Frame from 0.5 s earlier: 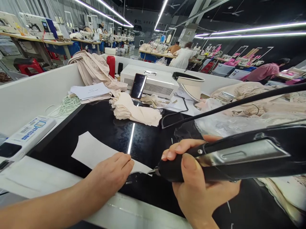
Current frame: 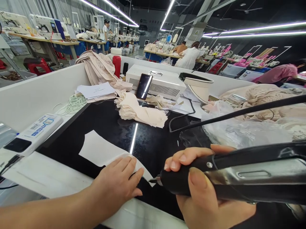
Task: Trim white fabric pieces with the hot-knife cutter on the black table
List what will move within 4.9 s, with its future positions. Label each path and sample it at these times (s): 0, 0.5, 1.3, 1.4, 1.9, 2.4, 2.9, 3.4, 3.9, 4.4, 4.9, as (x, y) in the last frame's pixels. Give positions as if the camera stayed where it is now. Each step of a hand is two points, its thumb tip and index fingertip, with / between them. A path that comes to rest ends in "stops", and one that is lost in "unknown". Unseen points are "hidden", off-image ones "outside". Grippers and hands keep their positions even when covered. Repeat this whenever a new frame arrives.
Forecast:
black hot-knife cutter: (239, 175) (212, 136) (211, 135) (212, 138) (207, 130) (218, 142) (264, 190) (265, 185) (258, 185) (254, 186) (250, 185)
white fabric piece: (112, 156) (115, 155) (116, 155) (116, 155) (116, 156) (120, 158) (121, 171) (118, 170) (117, 169) stops
left hand: (142, 191)/(142, 169) (143, 194)/(143, 168) (141, 190)/(143, 169) (138, 189)/(140, 169) (137, 193)/(140, 171) (113, 166)/(129, 164) (127, 174)/(130, 172) (136, 180)/(140, 179) (138, 183)/(144, 182) (140, 186)/(145, 183) (139, 185)/(145, 180)
right hand: (188, 161)/(210, 147) (168, 133)/(188, 125) (165, 133)/(187, 124) (167, 136)/(189, 126) (162, 130)/(182, 120) (181, 133)/(203, 122) (215, 172)/(236, 155) (200, 169)/(224, 153) (199, 169)/(224, 153) (200, 169)/(226, 154) (200, 170)/(227, 153)

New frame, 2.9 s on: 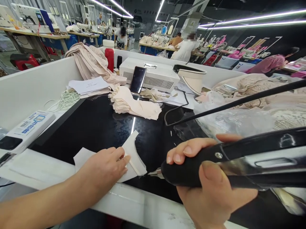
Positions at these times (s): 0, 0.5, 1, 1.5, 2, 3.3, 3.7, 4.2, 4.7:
black hot-knife cutter: (241, 163) (243, 159) (238, 159) (233, 160) (230, 160) (225, 135) (223, 139) (220, 160) (219, 161)
white fabric piece: (117, 162) (114, 161) (113, 161) (112, 160) (112, 160) (111, 167) (114, 169) (113, 183) (112, 183)
left hand: (124, 165)/(127, 163) (131, 169)/(136, 168) (134, 172)/(139, 171) (135, 174)/(141, 172) (134, 174)/(140, 169) (135, 181)/(145, 174) (138, 193)/(147, 177) (122, 161)/(134, 161) (126, 173)/(134, 164)
right hand: (199, 152)/(220, 136) (187, 151)/(209, 135) (186, 151)/(210, 135) (187, 151)/(211, 136) (187, 151)/(212, 135) (173, 132)/(195, 120) (171, 135)/(192, 124) (178, 151)/(201, 136) (175, 153)/(196, 138)

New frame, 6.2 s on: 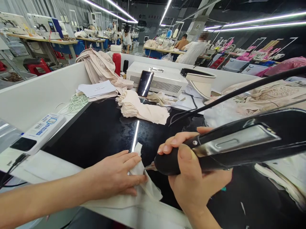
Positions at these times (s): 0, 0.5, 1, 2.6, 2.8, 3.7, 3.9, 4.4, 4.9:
black hot-knife cutter: (232, 144) (224, 135) (226, 137) (203, 118) stops
white fabric piece: (127, 191) (128, 195) (124, 191) (127, 173) (125, 185) (134, 166) (136, 166) (137, 166) (136, 160)
left hand: (137, 194)/(145, 178) (139, 196)/(149, 181) (136, 163)/(146, 162) (126, 153)/(130, 158) (137, 158)/(142, 164) (101, 132)/(107, 132) (119, 156)/(124, 151) (111, 145)/(116, 146) (124, 135)/(121, 146)
right hand: (177, 139)/(198, 130) (172, 134)/(195, 125) (172, 134)/(196, 126) unknown

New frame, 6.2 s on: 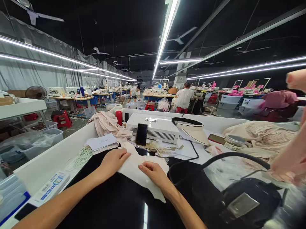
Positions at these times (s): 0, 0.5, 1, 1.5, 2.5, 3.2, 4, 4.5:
white fabric piece: (139, 170) (143, 162) (142, 160) hidden hidden hidden hidden hidden
white paper template: (101, 141) (101, 141) (101, 141) (107, 140) (111, 130) (147, 159) (142, 157) (142, 157)
left hand: (130, 153)/(123, 160) (135, 147)/(132, 146) (132, 149)/(129, 148) (104, 140)/(102, 137) (107, 131)/(106, 129) (144, 156)/(143, 153) (115, 137)/(115, 135) (92, 149)/(92, 146)
right hand: (138, 164)/(143, 173) (148, 161)/(151, 167) (155, 158)/(153, 154) (142, 164)/(138, 160) (142, 167)/(138, 162) (156, 170)/(151, 170) (145, 167)/(142, 162) (145, 169)/(142, 161)

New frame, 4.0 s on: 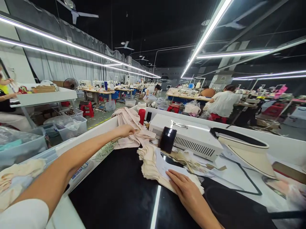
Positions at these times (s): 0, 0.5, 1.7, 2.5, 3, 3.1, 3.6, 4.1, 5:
stack of cream fabric pieces: (158, 172) (158, 172) (158, 172) (164, 173) (162, 170) (160, 170) (158, 175) (150, 167) (150, 184)
white paper template: (170, 169) (170, 169) (170, 169) (185, 177) (177, 177) (177, 178) (174, 184) (163, 161) (148, 165)
pale green elastic band: hidden (112, 140) (143, 164) hidden hidden hidden hidden hidden hidden
left hand: (137, 137)/(137, 134) (113, 144)/(113, 141) (152, 161)/(156, 165) (175, 182)/(175, 174) (176, 182)/(174, 174) (176, 182)/(174, 174) (177, 191)/(175, 185) (160, 160)/(159, 157) (171, 173)/(168, 168)
right hand: (170, 179)/(165, 171) (169, 182)/(165, 171) (169, 183)/(163, 172) (166, 174)/(165, 174) (179, 174)/(177, 174) (179, 175)/(176, 178) (186, 178)/(182, 178) unknown

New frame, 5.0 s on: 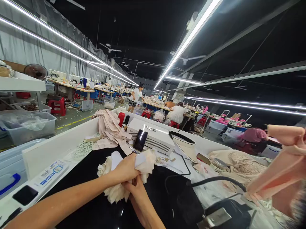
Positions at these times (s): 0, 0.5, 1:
stack of cream fabric pieces: (127, 175) (115, 165) hidden
white paper template: (125, 160) (131, 155) hidden
left hand: (142, 165)/(140, 161) (128, 151)/(128, 154) unknown
right hand: (121, 179)/(129, 163) (125, 165)/(129, 158) (137, 163)/(139, 161)

